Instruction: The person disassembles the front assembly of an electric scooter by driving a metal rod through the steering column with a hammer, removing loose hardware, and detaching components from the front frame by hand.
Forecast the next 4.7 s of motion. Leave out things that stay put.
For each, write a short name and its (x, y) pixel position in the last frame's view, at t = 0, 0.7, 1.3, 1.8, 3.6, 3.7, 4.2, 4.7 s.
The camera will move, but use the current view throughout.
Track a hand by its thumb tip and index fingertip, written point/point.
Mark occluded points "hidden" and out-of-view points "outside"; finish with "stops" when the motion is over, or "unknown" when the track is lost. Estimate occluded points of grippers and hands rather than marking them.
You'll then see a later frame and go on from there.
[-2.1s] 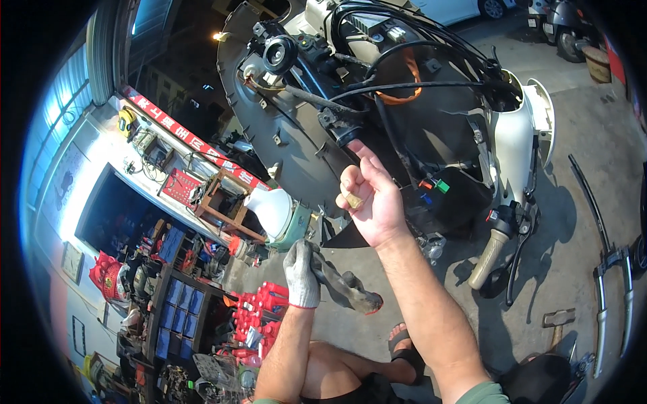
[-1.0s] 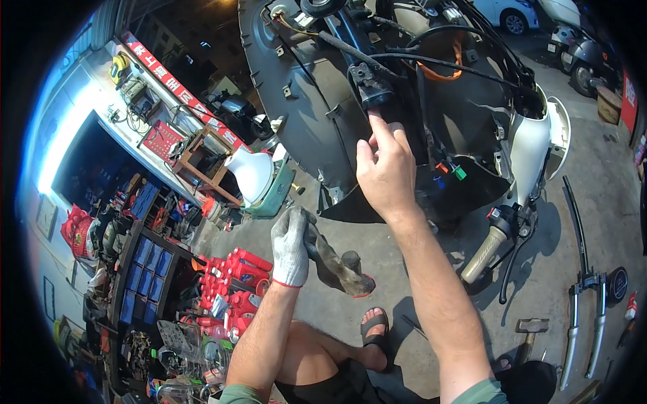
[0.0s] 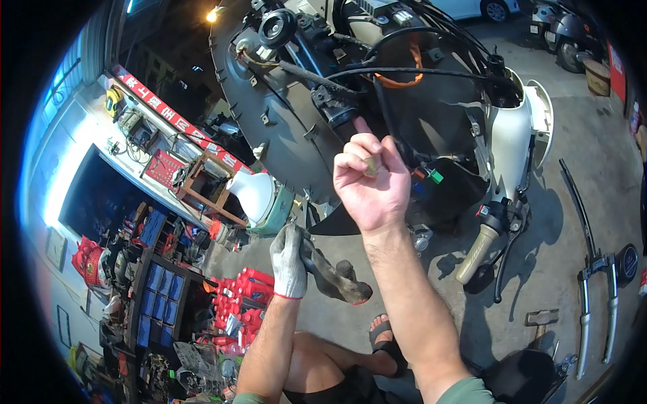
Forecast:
left hand: (291, 226)/(305, 235) (286, 228)/(299, 236) (290, 227)/(302, 235) (290, 227)/(301, 235) (282, 231)/(293, 237) (270, 232)/(281, 238) (277, 225)/(288, 248) (272, 223)/(286, 242)
right hand: (387, 134)/(362, 123) (368, 138)/(347, 124) (343, 153)/(347, 130) (336, 157)/(345, 129) (342, 165)/(352, 129) (338, 175)/(348, 138) (385, 267)/(392, 231) (378, 271)/(387, 237)

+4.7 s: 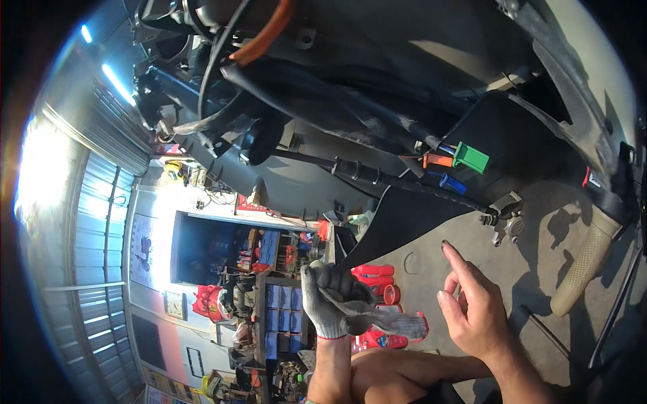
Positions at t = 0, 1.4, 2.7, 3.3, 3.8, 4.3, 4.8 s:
dirty white work glove with red cuff: (382, 316) (441, 354) (582, 330) stops
black rag: hidden hidden hidden hidden hidden (401, 380) (299, 360)
left hand: (303, 266)/(322, 283) (434, 293)/(436, 304) (550, 283)/(552, 283) (399, 287)/(411, 283) (374, 361)/(380, 358) (398, 374)/(405, 364) (294, 326)/(315, 304)

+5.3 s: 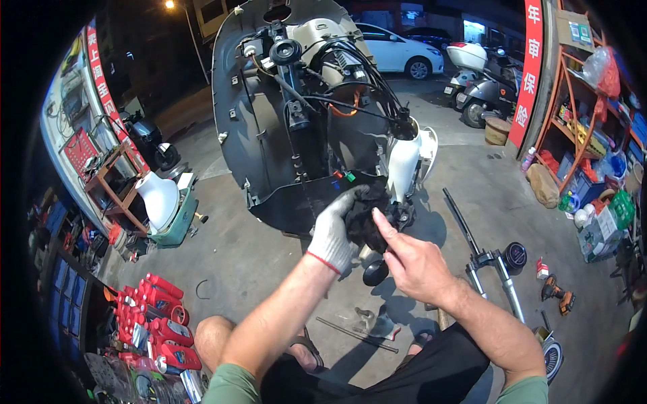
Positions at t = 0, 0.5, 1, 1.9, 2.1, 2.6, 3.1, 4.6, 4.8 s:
dirty white work glove with red cuff: (378, 323) (378, 323) (378, 323) (378, 323) (378, 323) (380, 320) (412, 316) (421, 276) (424, 271)
black rag: (368, 220) (361, 236) (329, 240) (401, 298) (381, 313) (342, 337) stops
left hand: (350, 193)/(371, 188) (357, 230)/(362, 224) (337, 240)/(341, 236) (391, 280)/(401, 278) (378, 289)/(384, 288) (399, 327)/(389, 323) (409, 314)/(404, 316) (432, 292)/(432, 293) (439, 299)/(439, 296)
right hand: (391, 257)/(381, 214) (374, 283)/(376, 281) (386, 290)/(375, 283) (412, 304)/(401, 295) (419, 307)/(410, 304) (438, 292)/(430, 282) (443, 289)/(439, 281) (434, 286)/(429, 278) (427, 272)/(416, 270)

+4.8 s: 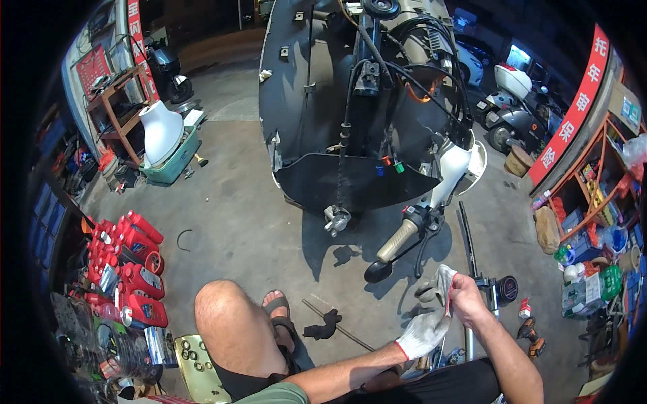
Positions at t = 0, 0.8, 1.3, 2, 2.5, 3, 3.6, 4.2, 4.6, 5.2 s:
dirty white work glove with red cuff: (440, 286) (446, 314) hidden hidden hidden hidden hidden hidden hidden hidden
left hand: (447, 319)/(445, 314) (458, 334)/(457, 330) (466, 350)/(466, 343) (455, 288)/(462, 290) (465, 294)/(462, 280) (468, 303)/(465, 290) (466, 291)/(468, 277) (463, 318)/(468, 310) (467, 308)/(466, 302) (473, 313)/(474, 306)
right hand: (443, 288)/(433, 284) (434, 332)/(424, 315) (418, 325)/(417, 303) (465, 251)/(459, 239) (460, 274)/(480, 230) (475, 248)/(493, 226) (457, 271)/(471, 252) (446, 298)/(452, 279) (477, 255)/(467, 259) (505, 240)/(466, 236)

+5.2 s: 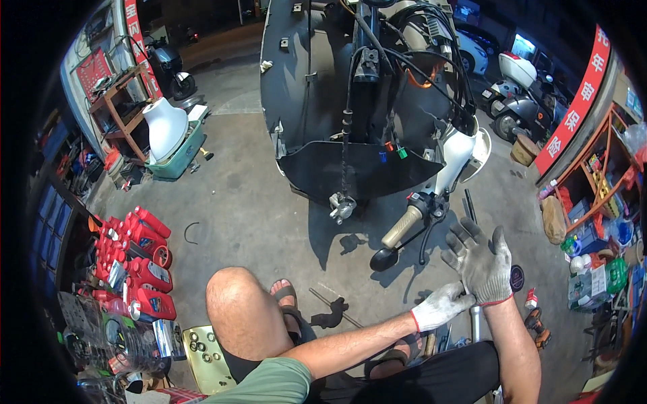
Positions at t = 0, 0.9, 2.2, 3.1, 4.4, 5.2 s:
left hand: (474, 299)/(476, 293) (424, 302)/(421, 299) (357, 316)/(353, 317) (360, 319)/(355, 320) stops
right hand: (504, 225)/(465, 221) (522, 241)/(518, 235) (461, 361)/(465, 359) (465, 347)/(465, 344) (456, 351)/(458, 349) (456, 353)/(459, 351)

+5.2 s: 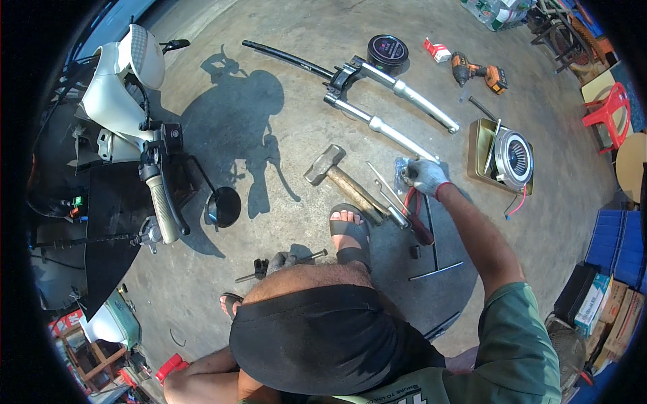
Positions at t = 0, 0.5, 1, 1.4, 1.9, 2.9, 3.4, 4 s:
steel bearing ring: (408, 174) (406, 175) (406, 175) (404, 175) (402, 174) (347, 226) (307, 212) (161, 203)
left hand: (293, 257)/(294, 260) (294, 255)/(294, 258) (293, 249)/(292, 250) (312, 225)/(314, 226) (320, 227)/(319, 232) (337, 216)/(350, 208) (292, 210)/(301, 189) (138, 238)/(127, 195)
right hand: (409, 180)/(411, 174) (409, 176)/(409, 172) (412, 176)/(410, 171) (410, 180)/(409, 175) (403, 176)/(405, 172) (362, 222)/(362, 217) (416, 175)/(418, 163) (182, 215)/(187, 211)

